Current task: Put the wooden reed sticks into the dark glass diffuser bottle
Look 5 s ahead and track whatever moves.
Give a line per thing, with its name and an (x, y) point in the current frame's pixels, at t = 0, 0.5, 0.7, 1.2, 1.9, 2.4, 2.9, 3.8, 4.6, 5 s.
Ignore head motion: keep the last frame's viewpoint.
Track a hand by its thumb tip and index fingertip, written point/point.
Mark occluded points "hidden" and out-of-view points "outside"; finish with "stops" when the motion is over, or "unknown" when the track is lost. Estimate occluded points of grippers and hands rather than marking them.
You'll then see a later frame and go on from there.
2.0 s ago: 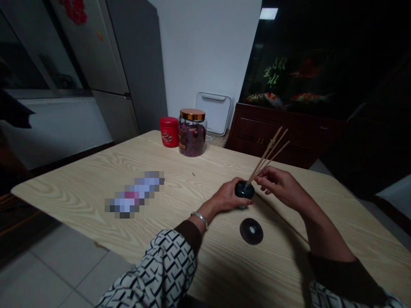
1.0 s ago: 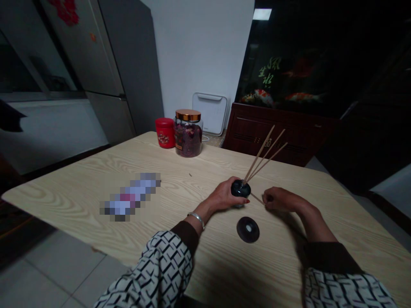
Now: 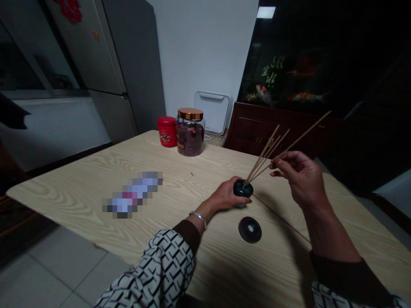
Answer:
dark glass diffuser bottle: (243, 191) (243, 191) (243, 190) (243, 191) (243, 191) (241, 187) (242, 171) (252, 176) (252, 176) (245, 174)
bunch of wooden reed sticks: (263, 157) (263, 157) (263, 157) (263, 157) (263, 157) (254, 151) (254, 139) (267, 135) (267, 135) (256, 140)
wooden reed stick: (289, 147) (275, 157) (275, 157) (275, 157) hidden hidden hidden hidden hidden hidden
wooden reed stick: (281, 217) (281, 217) (271, 208) (285, 178) (281, 146) hidden hidden hidden hidden hidden
left hand: (252, 203)/(245, 182) (252, 203)/(245, 182) (252, 203)/(245, 182) (252, 203)/(246, 182) (252, 203)/(245, 182) (249, 199)/(242, 181) (241, 189)/(233, 172) (259, 62)/outside (234, 163)/(234, 148) (237, 184)/(231, 169)
right hand: (274, 160)/(280, 160) (270, 195)/(270, 196) (276, 212)/(273, 211) (285, 181)/(286, 183) (266, 162)/(270, 163) (242, 191)/(244, 178) (243, 171)/(245, 162) unknown

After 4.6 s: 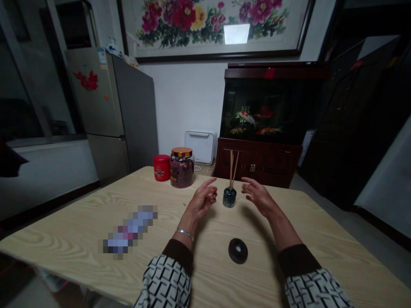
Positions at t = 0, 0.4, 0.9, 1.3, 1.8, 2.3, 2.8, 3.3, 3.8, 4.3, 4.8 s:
dark glass diffuser bottle: (229, 198) (229, 200) (227, 217) stops
round dark bottle cap: (238, 250) (238, 250) (238, 250) (238, 250) (236, 249) (232, 197) (228, 203) stops
bunch of wooden reed sticks: (232, 169) (233, 171) (244, 175) (266, 222) (270, 231) stops
left hand: (216, 191)/(216, 179) (223, 209)/(218, 197) (235, 227)/(230, 209) stops
right hand: (244, 186)/(242, 180) (225, 198)/(229, 192) (239, 178)/(234, 186) (272, 225)/(274, 227) (239, 264)/(230, 239) (229, 197)/(238, 194) (230, 211)/(225, 197) (230, 210)/(227, 201) (229, 216)/(222, 190) (226, 203)/(225, 184) (229, 211)/(224, 200)

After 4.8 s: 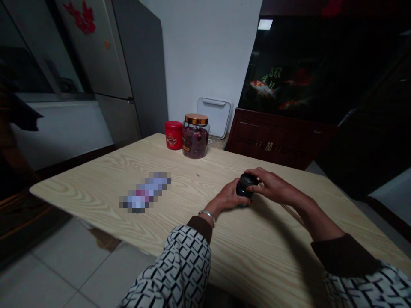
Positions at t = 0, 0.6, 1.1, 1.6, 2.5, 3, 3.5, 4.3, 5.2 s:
dark glass diffuser bottle: (245, 191) (245, 192) (263, 203) (263, 203) (244, 195) stops
round dark bottle cap: (249, 180) (248, 181) (268, 185) (268, 185) (249, 179) (250, 180) (249, 178) (269, 169) (261, 211)
left hand: (251, 203)/(248, 184) (251, 204)/(244, 176) (244, 115)/(236, 154) (239, 129)/(236, 169) (250, 199)/(245, 180) (251, 199)/(248, 184) (251, 199)/(248, 184) (253, 200)/(248, 184) (253, 203)/(246, 184)
right hand: (249, 187)/(243, 175) (257, 184)/(256, 178) (367, 134)/(331, 176) (348, 136)/(325, 181) (240, 180)/(250, 175) (248, 188)/(242, 167) (246, 187)/(243, 173) (265, 179)/(265, 165) (283, 204)/(282, 205)

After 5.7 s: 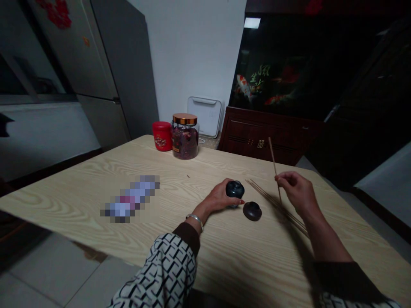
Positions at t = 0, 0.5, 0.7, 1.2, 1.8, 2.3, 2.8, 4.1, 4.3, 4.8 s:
wooden reed stick: (276, 175) (272, 146) (272, 145) (251, 158) (250, 156) (250, 156) (250, 156) hidden hidden hidden
wooden reed stick: hidden hidden hidden hidden hidden (269, 198) (292, 155) hidden hidden hidden
right hand: (276, 178)/(278, 179) (266, 152)/(274, 150) (262, 153)/(270, 151) (252, 167)/(255, 164) (269, 194)/(269, 196) (268, 195)/(266, 196) (292, 155)/(294, 156) (268, 200)/(267, 199) stops

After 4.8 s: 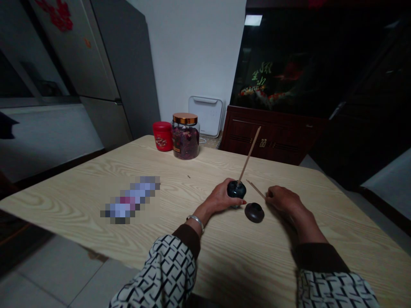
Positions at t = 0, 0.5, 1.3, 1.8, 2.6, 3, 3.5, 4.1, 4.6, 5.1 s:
wooden reed stick: (268, 199) (274, 187) (264, 154) hidden hidden hidden hidden hidden hidden hidden
wooden reed stick: hidden hidden hidden hidden (271, 193) (288, 150) (255, 161) stops
wooden reed stick: hidden hidden hidden hidden hidden hidden hidden (266, 200) (266, 200) (286, 170)
right hand: (269, 199)/(269, 199) (275, 184)/(275, 186) (262, 157)/(264, 159) (268, 194)/(270, 195) (272, 193)/(271, 192) (287, 150)/(292, 147) (249, 167)/(251, 167) (269, 201)/(267, 202) (267, 201)/(265, 201) (286, 169)/(287, 170)

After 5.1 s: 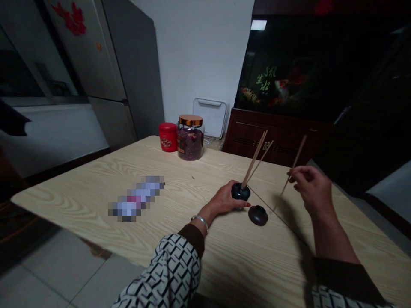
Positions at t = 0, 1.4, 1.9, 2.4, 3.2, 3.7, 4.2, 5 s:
dark glass diffuser bottle: (241, 194) (241, 194) (241, 194) (240, 193) (241, 194) (240, 185) (241, 179) (241, 179)
bunch of wooden reed sticks: hidden hidden hidden hidden (253, 157) (254, 150) stops
wooden reed stick: (290, 174) (261, 157) (261, 157) (261, 157) hidden hidden hidden hidden
wooden reed stick: (283, 219) (266, 203) (269, 203) (299, 149) (261, 157) (266, 153) (264, 148) (264, 148)
left hand: (251, 206)/(243, 187) (250, 206)/(242, 187) (250, 207)/(243, 187) (250, 206)/(243, 187) (250, 206)/(242, 188) (245, 204)/(231, 173) (235, 192)/(234, 180) (289, 254)/(271, 139)
right hand: (291, 172)/(292, 173) (274, 208)/(274, 208) (273, 203)/(275, 205) (281, 161)/(286, 157) (246, 182)/(249, 180) (240, 183)/(242, 176) (262, 187)/(261, 180) outside

